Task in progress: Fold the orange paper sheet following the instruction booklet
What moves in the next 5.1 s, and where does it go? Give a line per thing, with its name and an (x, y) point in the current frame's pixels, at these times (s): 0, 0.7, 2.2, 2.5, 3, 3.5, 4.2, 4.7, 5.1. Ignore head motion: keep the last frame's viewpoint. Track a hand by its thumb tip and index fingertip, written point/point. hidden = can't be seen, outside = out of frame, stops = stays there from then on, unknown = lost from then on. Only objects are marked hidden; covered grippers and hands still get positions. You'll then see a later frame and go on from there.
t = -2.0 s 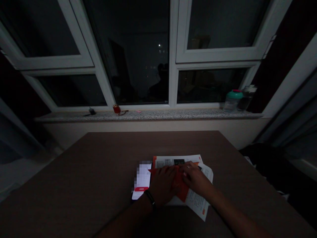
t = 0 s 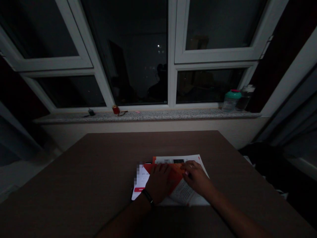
folded orange and white paper sheet: (176, 180) (176, 180) (174, 176) (173, 175) (166, 174) (167, 169) stops
right hand: (186, 173)/(181, 169) (192, 170)/(189, 166) (191, 169)/(188, 170) (187, 173)/(185, 174) (185, 177)/(179, 175) (182, 176)/(178, 166) (182, 170)/(184, 170) (179, 180)/(184, 180) (180, 181)/(183, 180)

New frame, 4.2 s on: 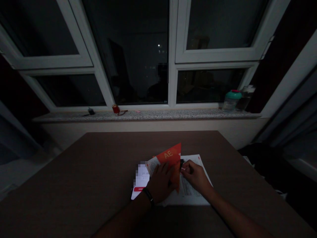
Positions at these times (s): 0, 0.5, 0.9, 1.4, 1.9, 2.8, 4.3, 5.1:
folded orange and white paper sheet: (167, 169) (167, 169) (167, 168) (167, 169) (167, 169) (167, 169) (166, 181) (166, 184)
left hand: (176, 185)/(175, 168) (176, 184)/(174, 168) (175, 183)/(175, 168) (174, 181)/(175, 167) (174, 182)/(175, 168) (176, 184)/(174, 168) (177, 181)/(175, 175) (176, 184)/(176, 172)
right hand: (182, 170)/(184, 170) (179, 180)/(183, 180) (180, 181)/(183, 179) (179, 183)/(183, 181) (180, 182)/(182, 180) (181, 189)/(182, 190) (182, 179)/(182, 179) (182, 175)/(184, 179)

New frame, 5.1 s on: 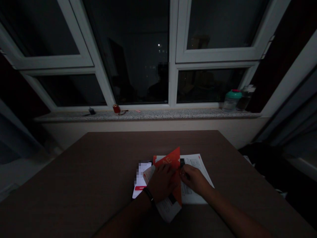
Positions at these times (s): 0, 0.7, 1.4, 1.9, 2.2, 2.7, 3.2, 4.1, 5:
folded orange and white paper sheet: (166, 183) (166, 184) (165, 188) (165, 190) (165, 190) (165, 191) (164, 194) (164, 199) (165, 199)

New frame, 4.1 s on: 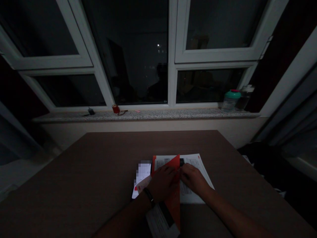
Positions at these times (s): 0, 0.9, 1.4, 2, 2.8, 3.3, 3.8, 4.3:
folded orange and white paper sheet: (164, 199) (164, 199) (164, 200) (164, 202) (164, 203) stops
left hand: (177, 184)/(179, 174) (178, 186)/(179, 173) (177, 187)/(180, 172) (178, 189)/(180, 173) (179, 191)/(181, 174) stops

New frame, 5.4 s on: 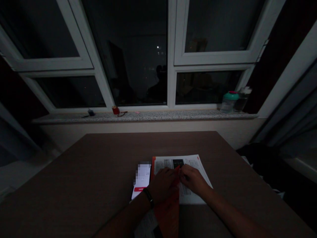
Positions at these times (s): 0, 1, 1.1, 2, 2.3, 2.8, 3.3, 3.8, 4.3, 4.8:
left hand: (178, 189)/(180, 177) (178, 190)/(180, 178) (178, 191)/(181, 178) (178, 194)/(180, 178) (177, 193)/(179, 183) (178, 195)/(180, 182) (177, 195)/(179, 183) (177, 195)/(179, 185) (180, 197)/(179, 185) (179, 195)/(182, 181)
right hand: (182, 175)/(183, 180) (183, 173)/(182, 176) (183, 174)/(182, 177) (184, 173)/(184, 176) (181, 177)/(182, 182) (183, 173)/(184, 177) (183, 172)/(183, 177) (183, 173)/(184, 177) (186, 168)/(184, 171) (184, 174)/(184, 178)

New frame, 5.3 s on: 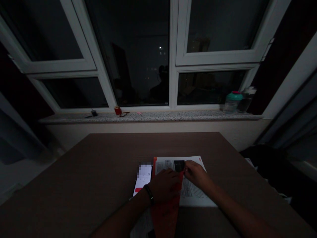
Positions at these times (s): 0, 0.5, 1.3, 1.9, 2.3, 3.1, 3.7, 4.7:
folded orange and white paper sheet: (159, 211) (159, 207) (158, 208) (158, 207) (158, 207) (159, 208) (160, 204) (160, 200)
left hand: (181, 195)/(181, 185) (176, 191)/(181, 180) (176, 191)/(180, 181) (176, 193)/(181, 180) (177, 192)/(180, 182) (176, 191)/(180, 182) (178, 192)/(179, 178) (176, 185)/(178, 176)
right hand: (188, 171)/(188, 173) (187, 170)/(187, 172) (187, 166)/(186, 169) (184, 176)/(183, 177) (185, 174)/(186, 178) (187, 169)/(187, 172) stops

